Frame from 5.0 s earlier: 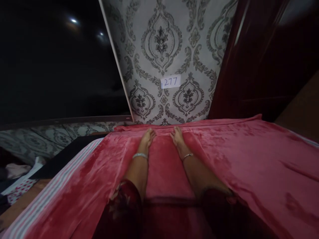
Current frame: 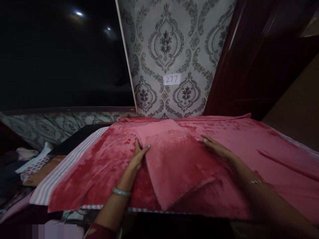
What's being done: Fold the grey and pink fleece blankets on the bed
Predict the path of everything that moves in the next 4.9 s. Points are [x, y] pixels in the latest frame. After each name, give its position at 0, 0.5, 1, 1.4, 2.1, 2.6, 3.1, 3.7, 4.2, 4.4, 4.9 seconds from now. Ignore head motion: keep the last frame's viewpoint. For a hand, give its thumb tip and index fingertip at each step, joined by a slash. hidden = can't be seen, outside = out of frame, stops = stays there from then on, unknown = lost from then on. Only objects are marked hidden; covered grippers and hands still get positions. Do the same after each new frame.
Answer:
folded pink fleece blanket: [174, 156] [170, 146] [163, 156] stops
left hand: [149, 144]/[136, 138] [142, 125]/[133, 114] [139, 138]/[133, 134] [143, 131]/[137, 123] [149, 109]/[149, 108] [142, 122]/[145, 119] [143, 123]/[145, 121] [144, 123]/[145, 123] [142, 123]/[144, 120] stops
right hand: [201, 138]/[198, 135] [191, 129]/[191, 118] [188, 144]/[190, 138] [180, 133]/[182, 124] [180, 107]/[179, 107] [183, 122]/[179, 121] stops

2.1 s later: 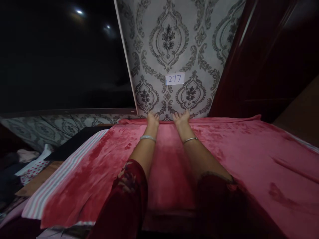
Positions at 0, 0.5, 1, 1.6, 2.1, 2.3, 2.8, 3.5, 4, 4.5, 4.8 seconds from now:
left hand: [151, 111]/[151, 109] [144, 125]/[147, 122] [145, 125]/[147, 124] [146, 126]/[146, 126] [144, 126]/[146, 123] [143, 125]/[144, 122] [144, 125]/[145, 122] [148, 137]/[152, 139] [151, 139]/[153, 141] [133, 176]/[141, 170] [155, 178]/[167, 177]
right hand: [184, 109]/[183, 108] [188, 125]/[184, 124] [188, 125]/[184, 123] [190, 126]/[183, 125] [188, 126]/[184, 124] [189, 127]/[183, 123] [188, 125]/[183, 123] [185, 135]/[176, 134] [185, 135]/[176, 135] [219, 170]/[196, 168] [199, 161]/[179, 165]

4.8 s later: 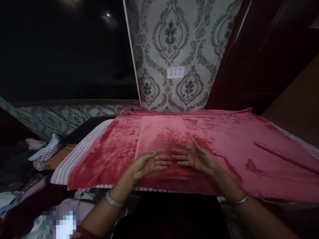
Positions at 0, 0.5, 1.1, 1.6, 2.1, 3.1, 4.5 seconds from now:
left hand: [156, 151]/[166, 151] [145, 123]/[147, 120] [147, 119]/[149, 117] [155, 113]/[157, 111] [148, 116]/[151, 113] [143, 117]/[145, 114] [145, 116]/[146, 114]
right hand: [192, 139]/[176, 143] [181, 119]/[177, 119] [172, 119]/[170, 117] [175, 112]/[172, 110] [182, 115]/[173, 113] [186, 116]/[179, 113] [188, 116]/[179, 114]

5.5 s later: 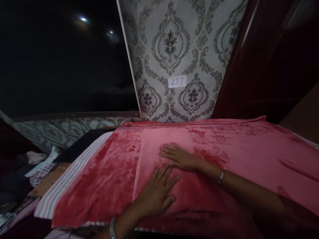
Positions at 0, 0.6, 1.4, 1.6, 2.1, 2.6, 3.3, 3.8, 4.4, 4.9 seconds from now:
left hand: [171, 199]/[178, 178] [171, 202]/[179, 180] [166, 196]/[173, 188] [166, 196]/[173, 188] [162, 210]/[165, 184] [165, 209]/[166, 185] [160, 197]/[165, 180] [203, 217]/[211, 198] [201, 215]/[213, 202] [173, 165]/[179, 156]
right hand: [167, 165]/[159, 155] [167, 132]/[166, 127] [148, 140]/[144, 135] [149, 136]/[146, 131] [144, 167]/[135, 161] [142, 144]/[140, 142] [160, 136]/[158, 129] [176, 157]/[169, 147] [176, 133]/[174, 127] [172, 167]/[163, 156]

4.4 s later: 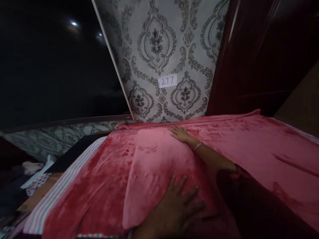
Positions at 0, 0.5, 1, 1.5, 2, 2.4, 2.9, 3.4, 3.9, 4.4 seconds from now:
left hand: [195, 220]/[206, 206] [164, 170]/[171, 159] [159, 159]/[162, 151] [166, 203]/[168, 177] outside/[169, 227] [153, 210]/[153, 187] [155, 211]/[155, 192] [152, 210]/[153, 189] [157, 161]/[157, 149] [157, 162]/[157, 151]
right hand: [170, 133]/[168, 128] [165, 171]/[156, 159] outside/[159, 219] [166, 180]/[158, 167] [143, 198]/[134, 185] [139, 155]/[137, 145] [138, 150]/[138, 143] [144, 145]/[144, 138] [167, 176]/[162, 161] outside/[171, 222]

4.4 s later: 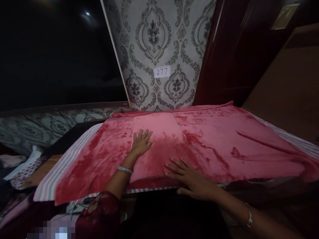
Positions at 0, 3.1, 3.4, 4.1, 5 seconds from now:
folded pink fleece blanket: [159, 143] [163, 149] [163, 148] [160, 146] [160, 146]
left hand: [152, 141]/[152, 132] [135, 122]/[130, 123] unknown
right hand: [176, 194]/[165, 174] [185, 127]/[186, 129] [187, 125]/[187, 124] [168, 127]/[171, 123] [165, 134]/[166, 126]

